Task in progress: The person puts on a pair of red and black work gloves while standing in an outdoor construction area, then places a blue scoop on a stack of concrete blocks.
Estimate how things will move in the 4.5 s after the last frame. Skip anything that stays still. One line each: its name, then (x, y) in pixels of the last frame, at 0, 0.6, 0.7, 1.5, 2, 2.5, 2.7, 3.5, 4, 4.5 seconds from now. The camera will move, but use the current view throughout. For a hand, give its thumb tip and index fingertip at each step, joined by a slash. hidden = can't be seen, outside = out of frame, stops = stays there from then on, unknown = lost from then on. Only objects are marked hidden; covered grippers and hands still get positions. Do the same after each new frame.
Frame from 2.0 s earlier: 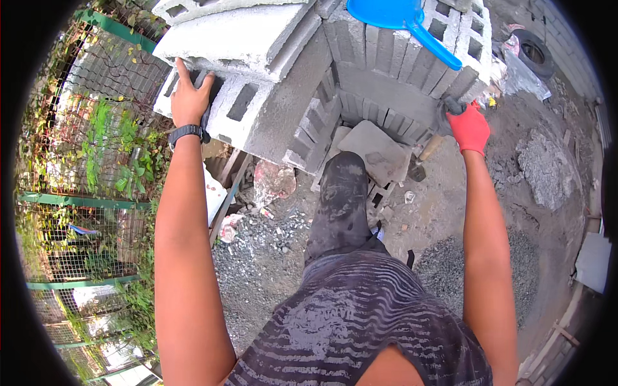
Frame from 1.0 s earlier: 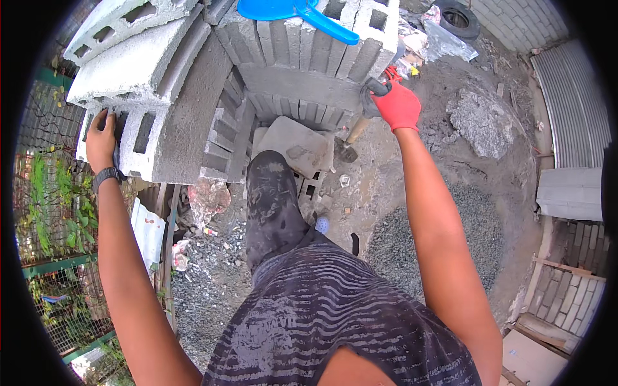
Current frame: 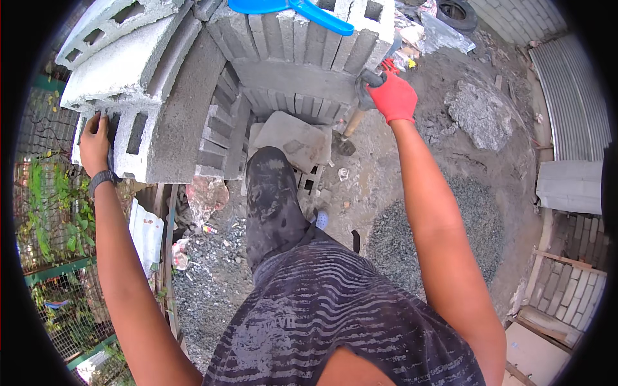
left hand: (102, 117)/(96, 115) (103, 115)/(98, 112) (102, 116)/(97, 113) (105, 112)/(100, 110) (105, 112)/(100, 110) (104, 116)/(99, 114) (104, 117)/(99, 116) (100, 120)/(77, 116) (112, 114)/(99, 111) (124, 111)/(103, 111)
right hand: (367, 86)/(384, 80) (357, 88)/(380, 76) (358, 84)/(383, 64) (356, 68)/(365, 62) (350, 56)/(365, 54) outside outside (344, 4)/outside (357, 2)/outside (359, 1)/outside

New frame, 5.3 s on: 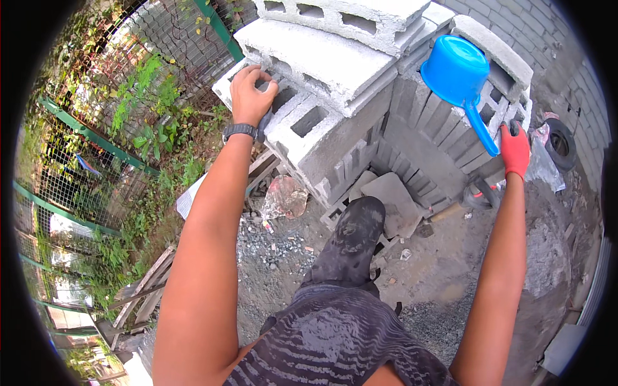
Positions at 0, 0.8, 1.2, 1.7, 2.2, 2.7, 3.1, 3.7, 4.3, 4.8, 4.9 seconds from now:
red and black work glove: hidden (315, 25) (309, 39) (313, 20) (323, 30) stops
left hand: (277, 83)/(266, 83) outside (303, 43)/(294, 31) outside/(280, 10) (256, 67)/(240, 65) (256, 76)/(247, 67) (254, 74)/(244, 66) (255, 68)/(245, 60) (255, 70)/(253, 64) (264, 77)/(266, 76) (263, 75)/(264, 73)

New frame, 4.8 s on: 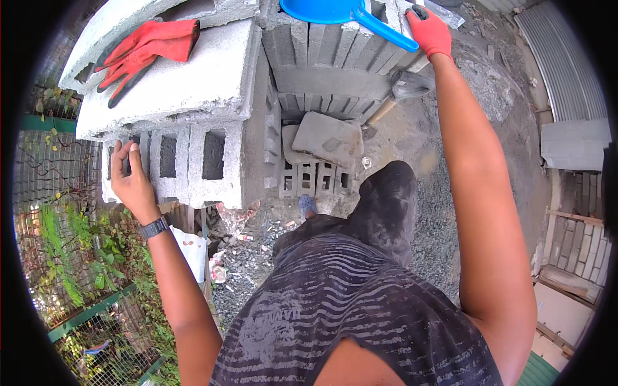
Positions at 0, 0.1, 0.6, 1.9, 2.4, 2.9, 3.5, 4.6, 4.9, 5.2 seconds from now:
blue plastic scoop: (328, 9) (328, 9) (328, 9) (328, 9) (328, 9) (328, 9) (328, 9) outside outside outside
left hand: (133, 147)/(133, 143) (129, 147)/(130, 142) (124, 151)/(121, 148) (312, 242)/(312, 237) (301, 230)/(298, 224) (128, 176)/(117, 161) (138, 150)/(137, 151) stops
right hand: (410, 10)/(420, 11) (412, 9)/(421, 10) (411, 8)/(419, 8) (410, 11)/(418, 8) (407, 8)/(422, 10) (407, 8)/(423, 1) (403, 11)/(423, 6) (364, 40)/(379, 24) (296, 44)/(320, 18) outside

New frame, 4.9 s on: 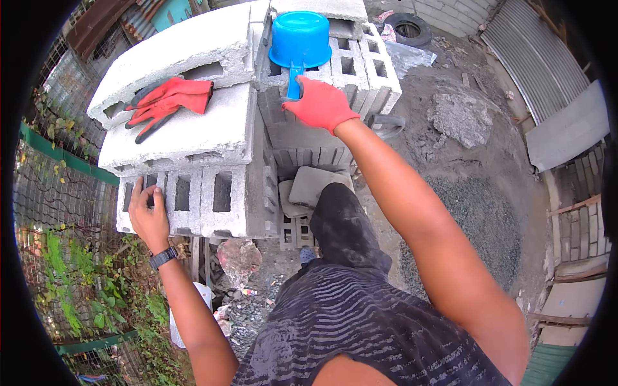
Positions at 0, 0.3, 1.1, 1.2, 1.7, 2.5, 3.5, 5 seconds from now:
left hand: (156, 190)/(153, 188) (156, 187)/(153, 186) (136, 182)/(131, 179) (139, 181)/(132, 179) (137, 181)/(132, 183) (137, 183)/(132, 184) (138, 184)/(135, 185) (144, 180)/(136, 181)
right hand: (285, 104)/(302, 80) (368, 38)/(390, 30) (343, 63)/(369, 51) (335, 71)/(362, 52) (338, 71)/(353, 53) unknown

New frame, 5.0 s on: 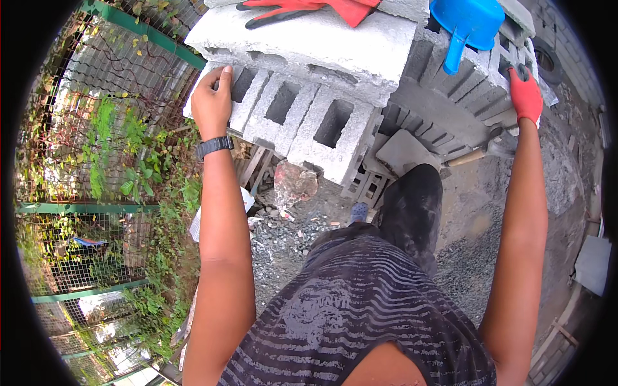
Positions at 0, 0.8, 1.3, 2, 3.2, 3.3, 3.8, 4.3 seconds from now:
right hand: (510, 67)/(524, 64) (511, 66)/(524, 64) (511, 66)/(523, 63) (511, 66)/(523, 64) (513, 66)/(524, 65) (512, 66)/(526, 66) (505, 65)/(523, 63) (497, 73)/(511, 59)

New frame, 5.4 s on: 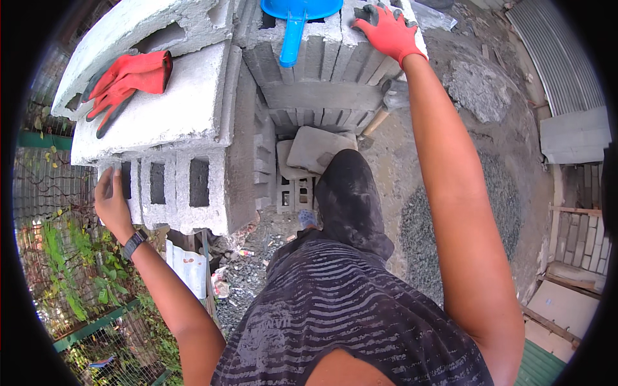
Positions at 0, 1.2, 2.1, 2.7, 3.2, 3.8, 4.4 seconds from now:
right hand: (350, 27)/(382, 11) (353, 52)/(358, 12) (354, 53)/(358, 13) (352, 54)/(357, 12) (351, 36)/(362, 11) (348, 31)/(369, 6) (322, 52)/(324, 9)

